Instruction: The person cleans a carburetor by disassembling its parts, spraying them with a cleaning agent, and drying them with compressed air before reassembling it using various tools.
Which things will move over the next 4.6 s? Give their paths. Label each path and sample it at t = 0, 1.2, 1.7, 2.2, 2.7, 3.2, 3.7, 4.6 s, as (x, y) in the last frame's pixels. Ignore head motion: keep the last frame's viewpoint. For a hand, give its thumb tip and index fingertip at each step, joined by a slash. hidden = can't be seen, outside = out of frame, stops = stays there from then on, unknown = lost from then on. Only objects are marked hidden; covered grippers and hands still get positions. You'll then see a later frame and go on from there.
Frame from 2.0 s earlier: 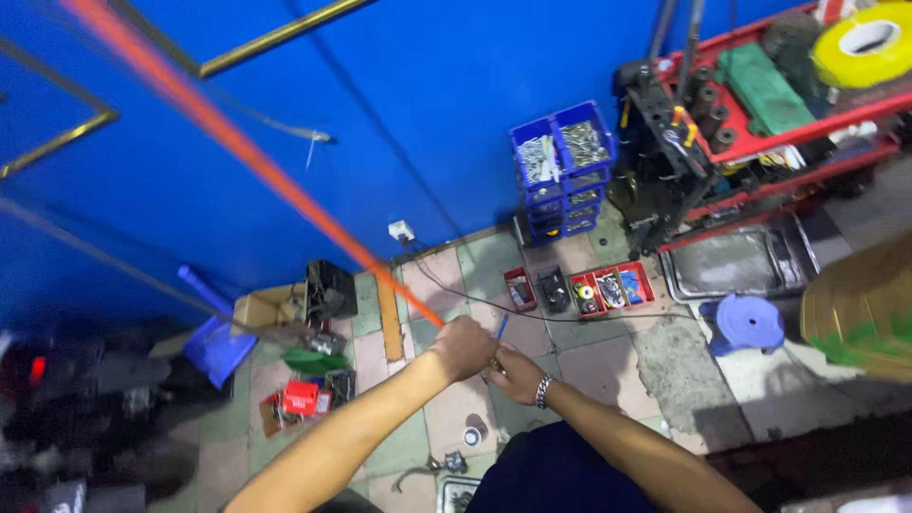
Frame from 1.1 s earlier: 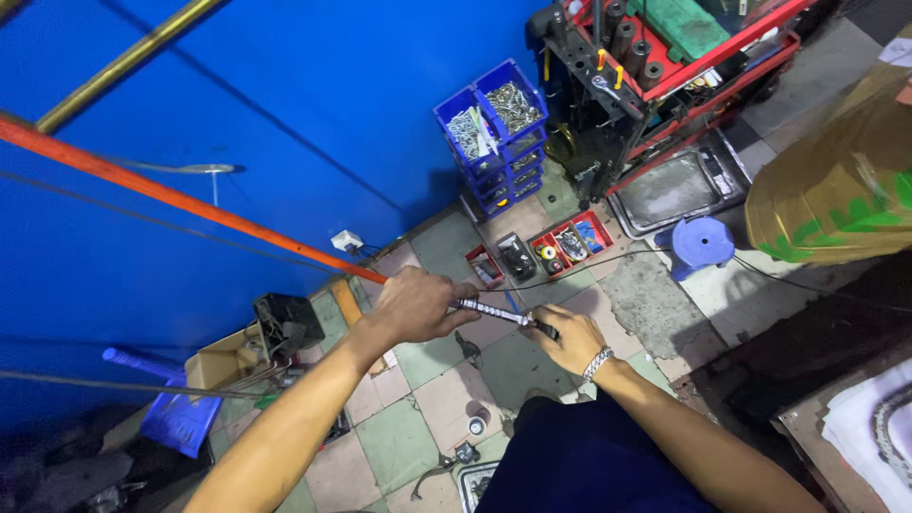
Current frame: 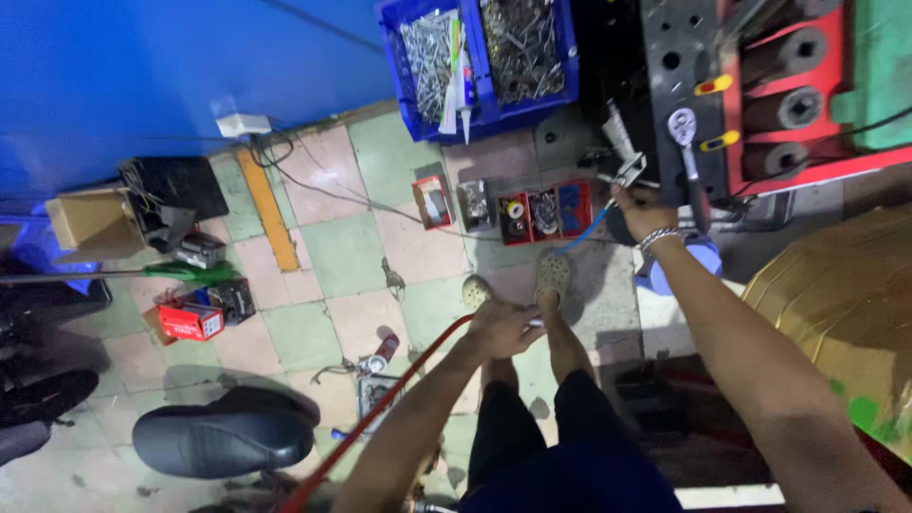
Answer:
orange air hose: (382, 403) (412, 356) (363, 414) (287, 504) outside outside outside outside
air tool with blue tube: (621, 185) hidden hidden hidden hidden hidden (614, 152) (614, 152)
silver air blow gun: hidden hidden hidden hidden (898, 389) outside outside outside
left hand: (545, 329)/(539, 311) (568, 360)/(554, 337) (557, 363)/(540, 340) (551, 378)/(533, 353) (626, 458)/(612, 404) outside outside outside
right hand: (615, 186)/(621, 195) outside unknown

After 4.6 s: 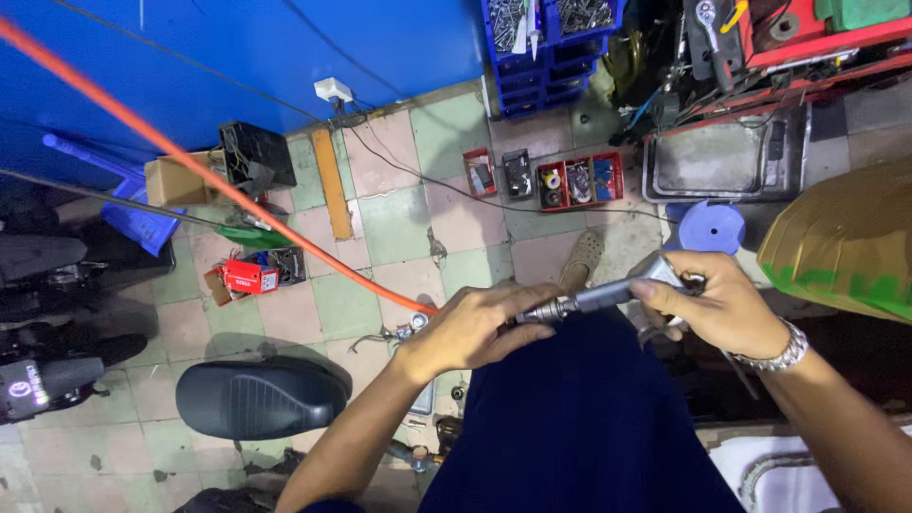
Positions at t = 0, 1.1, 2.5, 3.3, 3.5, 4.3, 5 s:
orange air hose: (214, 178) (373, 196) (430, 193) (291, 316) (258, 298) (238, 319) (324, 398)
silver air blow gun: (641, 285) (622, 215) (500, 282) (355, 424) (333, 392) (344, 397) (359, 445)
blue plastic stool: (711, 229) (711, 229) (523, 343) (301, 475) (292, 469) (343, 475) (367, 393)
left hand: (549, 331)/(557, 283) (601, 236)/(590, 222) (481, 270)/(490, 259) (340, 408)/(355, 398) (320, 384)/(324, 371) (329, 393)/(333, 381) (352, 436)/(356, 430)
right hand: (637, 291)/(640, 306) (691, 239)/(684, 235) (502, 361)/(508, 357) (267, 487)/(277, 478) (263, 486)/(271, 476) (340, 497)/(336, 495) (381, 406)/(380, 400)

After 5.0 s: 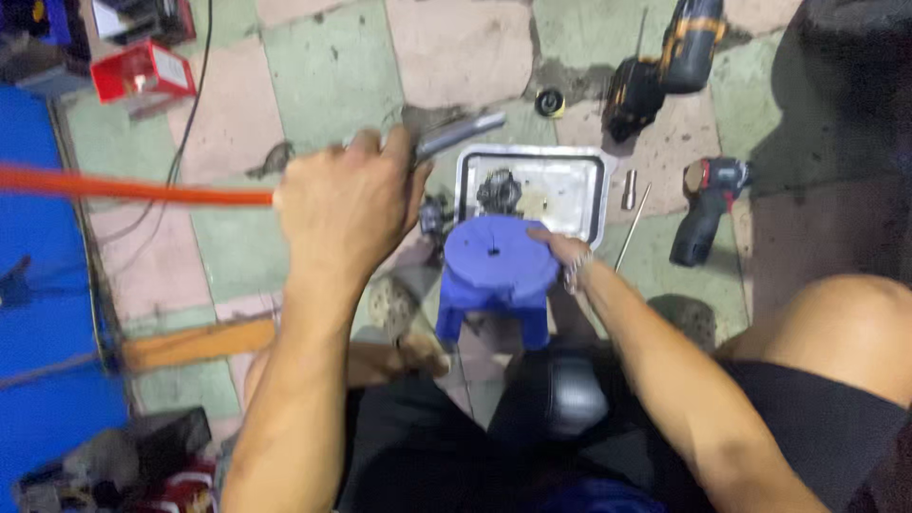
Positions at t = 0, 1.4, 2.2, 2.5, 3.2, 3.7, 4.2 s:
orange air hose: (140, 190) (95, 285) (130, 309) (95, 288) (71, 307) (96, 284) (93, 292)
silver air blow gun: (459, 134) (426, 279) (433, 290) (420, 284) (371, 307) (392, 291) (399, 294)
blue plastic stool: (497, 259) (539, 301) stops
metal tray holding carburetor: (534, 188) (525, 170) (543, 154) (546, 181) (512, 266) (514, 267) (549, 189)
left hand: (424, 160)/(390, 141) (390, 287)/(389, 278) (399, 297)/(397, 291) (387, 295)/(385, 287) (342, 316)/(337, 305) (359, 305)/(355, 295) (367, 305)/(364, 297)
right hand: (531, 229)/(529, 241) (593, 212)/(583, 227) (601, 199)/(605, 199) (607, 238)/(606, 235) (573, 314)/(575, 313) (487, 316)/(476, 320) (536, 251)/(520, 254)

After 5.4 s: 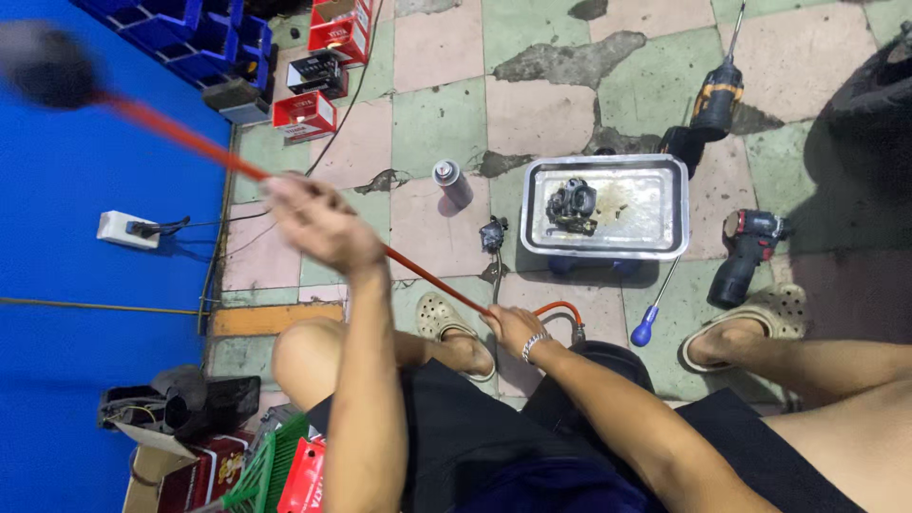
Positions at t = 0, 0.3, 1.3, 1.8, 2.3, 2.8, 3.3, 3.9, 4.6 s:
orange air hose: (385, 252) (304, 133) (282, 181) (235, 168) (294, 169) (312, 230) (416, 180) (376, 184) (376, 184)
left hand: (272, 181)/(308, 186) (442, 219)/(447, 219) (529, 381)/(522, 384) (474, 298)/(466, 298) (502, 278)/(498, 283) (523, 334)/(514, 331) (484, 305)/(475, 310) (513, 232)/(498, 212) (540, 217)/(522, 206)
right hand: (486, 321)/(492, 322) (496, 237)/(490, 222) (517, 318)/(507, 295) (512, 336)/(511, 328) (517, 334)/(524, 320) (526, 360)/(534, 356) (504, 322)/(507, 314) (536, 327)/(528, 324) (538, 316)/(536, 313)

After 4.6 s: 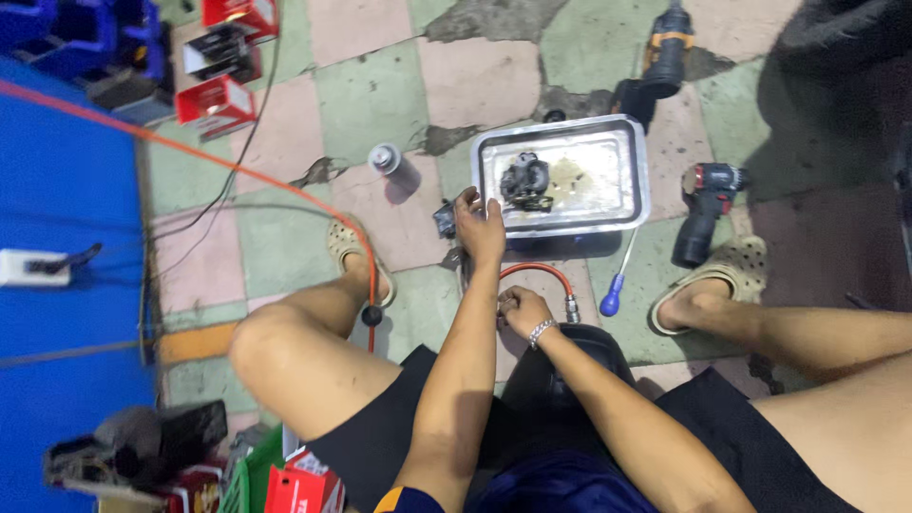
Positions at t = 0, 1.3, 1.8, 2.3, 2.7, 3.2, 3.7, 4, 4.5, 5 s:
orange air hose: (292, 190) (292, 190) (292, 190) (292, 190) (292, 190) (342, 204) (367, 209) (367, 237) (320, 242) (318, 172)
silver air blow gun: hidden (577, 279) (577, 279) (577, 279) (577, 279) (629, 262) (614, 299) (610, 311) (591, 291) (564, 262)
small carburetor part with black tube: (446, 221) (446, 221) (448, 224) (443, 162) (460, 161) (458, 172) stops
left hand: (494, 202)/(474, 191) (445, 301)/(426, 294) (443, 258)/(441, 258) (448, 196)/(442, 196) (455, 275)/(442, 274) (458, 319)/(451, 314) (458, 347)/(451, 339) (479, 318)/(468, 314) (513, 301)/(504, 300) (552, 295)/(538, 274)
right hand: (505, 305)/(503, 302) (498, 332)/(498, 326) (497, 328)/(494, 332) (494, 335)/(496, 333) (503, 316)/(501, 316) (510, 310)/(506, 306) (522, 315)/(521, 311) (513, 305)/(513, 301) (537, 290)/(539, 283) (629, 254)/(634, 250)

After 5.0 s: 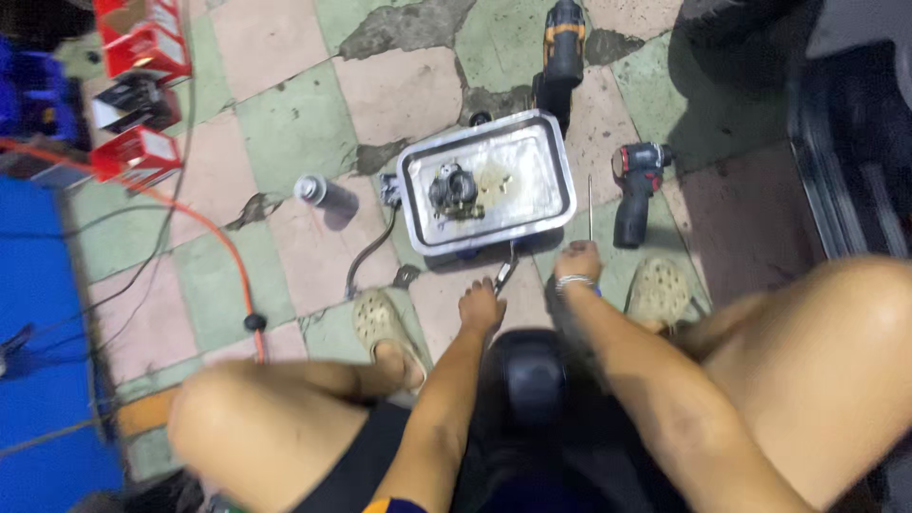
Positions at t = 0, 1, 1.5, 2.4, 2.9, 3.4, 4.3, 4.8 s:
orange air hose: (214, 231) outside stops
silver air blow gun: (504, 271) (458, 317) stops
steel deep socket: hidden (490, 247) outside outside outside outside outside outside
left hand: (503, 303)/(486, 284) (356, 302)/(361, 301) outside outside outside outside outside outside
right hand: (570, 250)/(574, 245) (479, 236)/(491, 249) outside outside outside outside outside outside

